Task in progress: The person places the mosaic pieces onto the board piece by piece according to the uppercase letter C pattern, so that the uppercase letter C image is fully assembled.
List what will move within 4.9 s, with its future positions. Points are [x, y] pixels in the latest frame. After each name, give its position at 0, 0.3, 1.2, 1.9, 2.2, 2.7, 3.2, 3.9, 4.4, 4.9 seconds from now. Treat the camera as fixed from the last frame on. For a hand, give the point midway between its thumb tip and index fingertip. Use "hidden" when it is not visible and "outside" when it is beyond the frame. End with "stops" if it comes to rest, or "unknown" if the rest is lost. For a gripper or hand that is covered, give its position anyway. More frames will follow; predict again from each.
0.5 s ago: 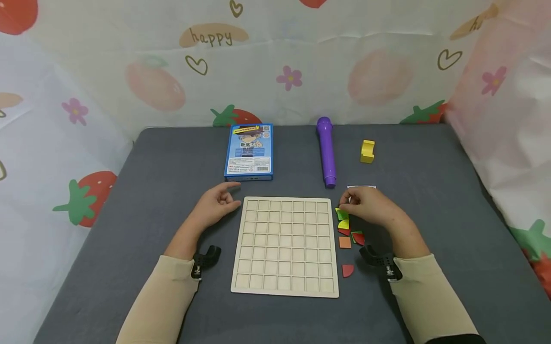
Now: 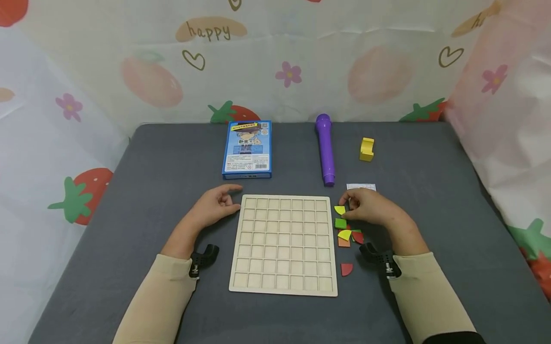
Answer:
yellow quarter-circle piece: [340, 209] [338, 203] [342, 197] [345, 199] [338, 193] [311, 202] [299, 216] [296, 214] stops
left hand: [242, 195] [242, 195] [242, 195] [243, 199] [244, 206] [244, 208] stops
right hand: [333, 210] [333, 204] [334, 199] [335, 198] [327, 193] [303, 202] [290, 214] [288, 213] stops

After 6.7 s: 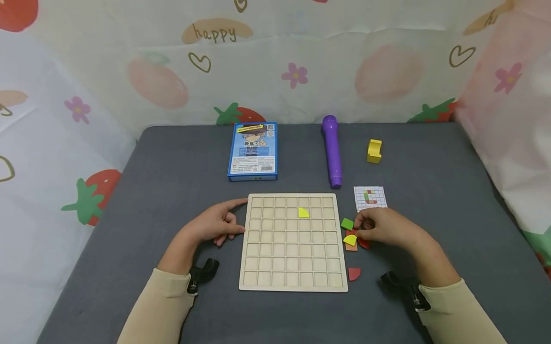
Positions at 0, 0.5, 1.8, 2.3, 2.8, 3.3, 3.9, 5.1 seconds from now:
red square piece: [351, 232] [353, 232] [340, 194] [303, 201] [292, 212] stops
right hand: [347, 229] [348, 230] [335, 196] [302, 201] [291, 210] [290, 210] [304, 197] [339, 243]

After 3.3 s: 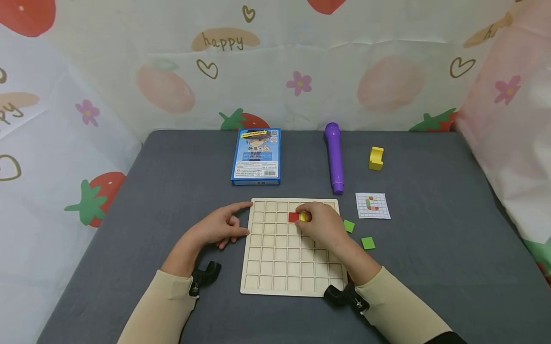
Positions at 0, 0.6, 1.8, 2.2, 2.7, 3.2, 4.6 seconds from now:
yellow quarter-circle piece: [352, 248] [352, 248] [348, 250] [348, 243] [342, 218] [326, 205] [281, 217]
right hand: [292, 214] [306, 202] [340, 247] [340, 243] [335, 222] [322, 206] [279, 212]

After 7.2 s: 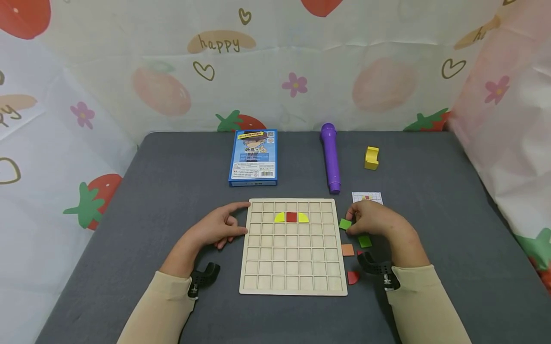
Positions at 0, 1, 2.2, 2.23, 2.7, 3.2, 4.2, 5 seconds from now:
green square piece: [345, 225] [295, 215] [279, 228] stops
green square piece: [364, 242] [364, 242] [364, 242] [364, 242] [364, 242] [364, 242] [363, 230] [341, 218]
right hand: [339, 224] [293, 214] [282, 220] [283, 218] [311, 212] [343, 217] [357, 228] [337, 217]

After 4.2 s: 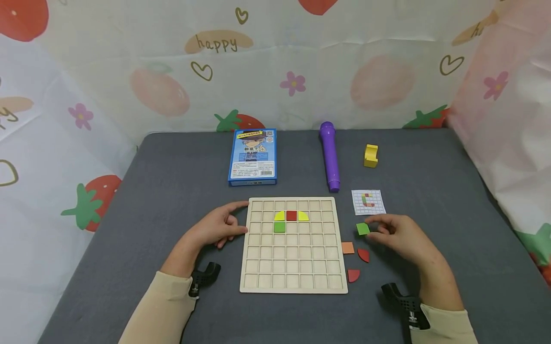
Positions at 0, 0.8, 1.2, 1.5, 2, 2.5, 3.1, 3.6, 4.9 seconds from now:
green square piece: [362, 228] [341, 216] [320, 219] [302, 222] [280, 239] stops
right hand: [357, 226] [336, 215] [316, 217] [300, 220] [279, 235] [278, 236] [280, 234] [299, 228] [356, 252]

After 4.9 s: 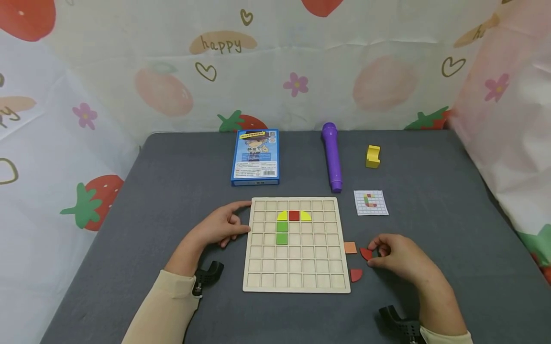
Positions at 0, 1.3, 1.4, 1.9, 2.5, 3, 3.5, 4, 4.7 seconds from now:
red quarter-circle piece: [367, 254] [330, 222] [323, 224] [295, 237] [281, 254] stops
right hand: [358, 252] [325, 221] [319, 223] [292, 235] [280, 251] [280, 247] [290, 239] [314, 228] [341, 244]

